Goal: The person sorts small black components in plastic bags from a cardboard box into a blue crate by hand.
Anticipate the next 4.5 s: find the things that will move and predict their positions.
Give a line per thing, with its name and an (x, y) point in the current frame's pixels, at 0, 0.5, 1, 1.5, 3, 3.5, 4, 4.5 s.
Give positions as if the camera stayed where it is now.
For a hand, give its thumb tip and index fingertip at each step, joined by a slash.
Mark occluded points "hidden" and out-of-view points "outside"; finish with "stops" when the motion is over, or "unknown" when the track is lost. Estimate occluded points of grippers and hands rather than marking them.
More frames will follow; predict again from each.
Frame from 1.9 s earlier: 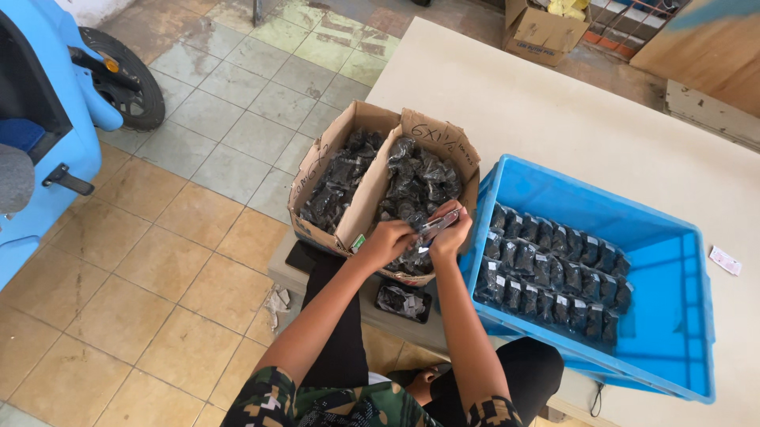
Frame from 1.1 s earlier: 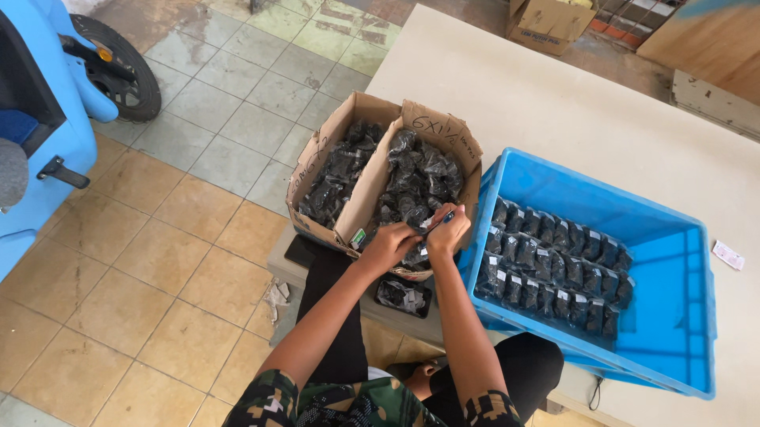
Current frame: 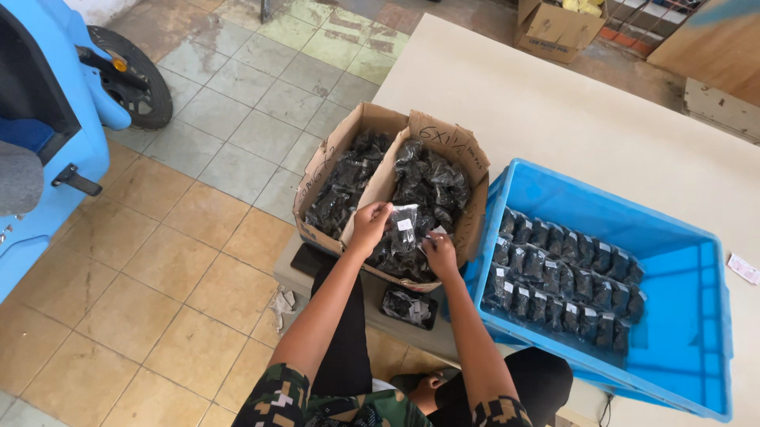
labelled bag of black components: (403, 229) (428, 221) (431, 229) (431, 218) (413, 242) (483, 235) (531, 285) (512, 293)
small metal stapler: (429, 242) (427, 248) (425, 254) (423, 260) stops
left hand: (390, 205)/(392, 206) (440, 231)/(430, 219) (431, 234)/(418, 221) (427, 217)/(429, 216) (418, 246)/(412, 236) (489, 241)/(480, 232) (541, 280)/(531, 286) (530, 258)/(514, 278)
right hand: (423, 239)/(429, 232) (427, 234)/(436, 221) (427, 241)/(437, 231) (441, 230)/(454, 220) (417, 249)/(424, 241) (480, 247)/(493, 238) (520, 289)/(533, 284) (507, 297)/(513, 295)

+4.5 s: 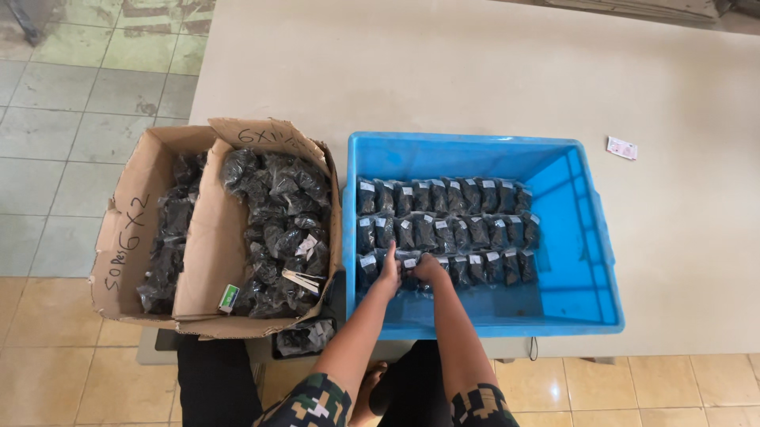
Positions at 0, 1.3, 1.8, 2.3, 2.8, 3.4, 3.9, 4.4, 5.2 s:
clear bag of black components: hidden hidden hidden (293, 237) (238, 273) (223, 291) (229, 318) (239, 319) (236, 321)
left hand: (405, 234)/(405, 254) (271, 263)/(302, 249) (215, 291)/(244, 279) (217, 286)/(244, 280) (226, 268)/(241, 254) (229, 317)/(200, 282) (225, 305)/(225, 294) (222, 308)/(225, 305) (229, 306)/(230, 303)
right hand: (408, 274)/(415, 266) (306, 253)/(305, 250) (285, 246)/(278, 241) (291, 247)/(290, 243) (248, 305)/(245, 307) (245, 284)/(247, 256) (245, 293)/(241, 292) (251, 297)/(249, 296) (238, 321)/(241, 304)

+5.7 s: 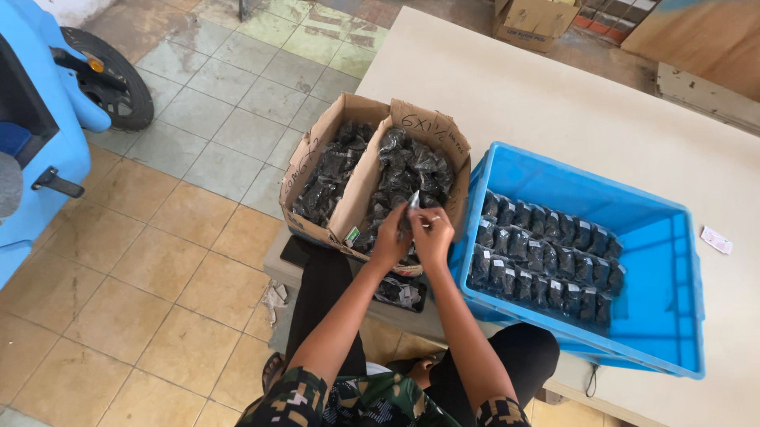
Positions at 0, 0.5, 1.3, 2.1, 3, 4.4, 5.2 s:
small metal stapler: (418, 242) (418, 242) (418, 242) hidden hidden hidden (402, 220)
clear bag of black components: (410, 215) (402, 224) (405, 229) (406, 212) (402, 231) (376, 217) (392, 221)
left hand: (416, 227)/(413, 201) (402, 232)/(407, 207) (407, 217)/(410, 213) (402, 217)/(401, 201) (400, 215)/(407, 221) (367, 197)/(369, 200) (391, 199)/(393, 200)
right hand: (414, 214)/(414, 212) (415, 212)/(416, 208) (420, 217)/(421, 214) (416, 214)/(416, 215) (410, 217)/(408, 221) (414, 221)/(420, 214) (393, 220)/(399, 206)

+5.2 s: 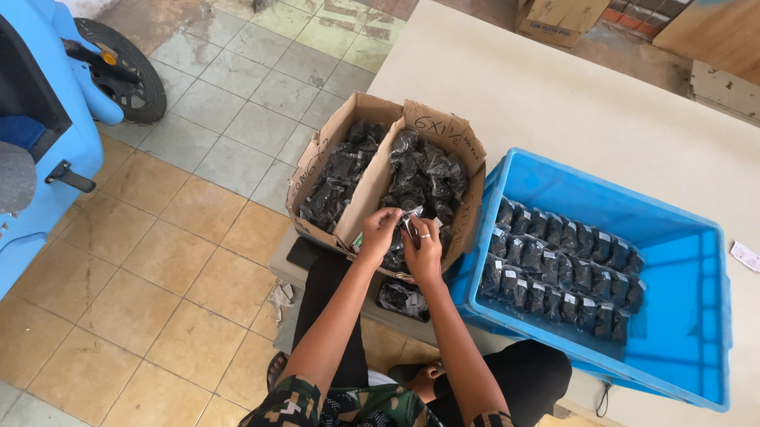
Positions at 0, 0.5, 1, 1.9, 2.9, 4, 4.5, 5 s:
small metal stapler: (412, 231) (417, 234) (418, 236) (420, 230) (433, 233) (425, 255) stops
clear bag of black components: (401, 232) (402, 235) (405, 236) (412, 232) (399, 238) (416, 226) (418, 231) (413, 224)
left hand: (401, 210)/(404, 211) (404, 215)/(407, 215) (406, 217)/(409, 220) (408, 215)/(413, 219) (388, 224)/(388, 225) (418, 212)/(417, 208) (414, 216)/(420, 209) (403, 209)/(407, 201)
right hand: (403, 232)/(409, 218) (409, 233)/(415, 217) (413, 233)/(420, 218) (412, 227)/(417, 215) (434, 234)/(443, 213) (422, 211)/(424, 209) (430, 221)/(436, 205) (414, 250)/(421, 222)

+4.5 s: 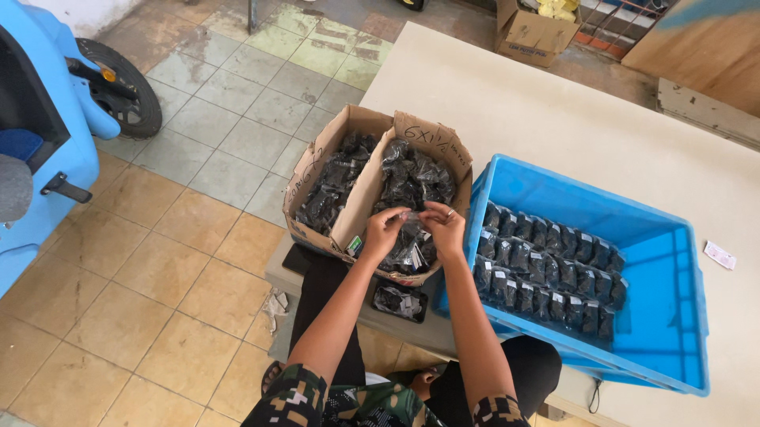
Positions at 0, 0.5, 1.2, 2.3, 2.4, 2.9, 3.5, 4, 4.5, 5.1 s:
clear bag of black components: (410, 228) (405, 221) (404, 205) (400, 223) (402, 228) (400, 240) (399, 233) (401, 233) (403, 231) (402, 237)
left hand: (405, 213)/(410, 206) (395, 206)/(399, 198) (424, 223)/(401, 200) (410, 247)/(410, 228) (409, 251)/(410, 229) (409, 256)/(405, 237) (408, 251)/(403, 232) (407, 249)/(403, 236) (408, 244)/(403, 235) (408, 253)/(403, 241)
right hand: (420, 218)/(425, 203) (406, 247)/(411, 221) (402, 241)/(410, 225) (407, 226)/(409, 224) (414, 218)/(416, 214) (394, 234)/(402, 233) (431, 208)/(431, 215) (433, 224)/(432, 223) (431, 233)/(432, 231) (427, 217)/(428, 214)

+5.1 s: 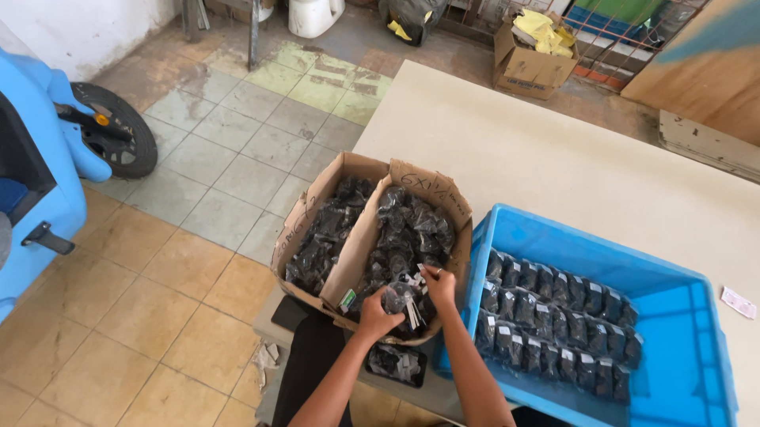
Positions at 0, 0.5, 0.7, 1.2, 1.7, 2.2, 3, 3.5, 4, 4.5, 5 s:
clear bag of black components: (394, 299) (400, 312) (395, 319) (396, 332) (397, 335) (394, 335) (393, 320) (395, 311) (400, 302) (410, 300) (408, 299)
small white paper label: (422, 269) (416, 290) (410, 298) (398, 334) (395, 345) (393, 344) hidden hidden (417, 307) (416, 298) (411, 300)
left hand: (401, 317)/(396, 303) (411, 331)/(404, 306) (404, 338)/(399, 313) (404, 353)/(401, 333) (412, 346)/(398, 337) (405, 351)/(397, 340) (404, 338)/(397, 324) (405, 326)/(398, 311) (413, 307)/(408, 287) (406, 286)/(406, 269) (400, 275)/(397, 292)
right hand: (423, 269)/(424, 266) (415, 295)/(416, 289) (408, 308)/(410, 301) (403, 341)/(411, 334) (384, 354)/(416, 352) (398, 350)/(409, 344) (395, 336)/(403, 333) (396, 327)/(404, 322) (411, 301)/(408, 297) (424, 284)/(421, 274) (424, 284)/(421, 280)

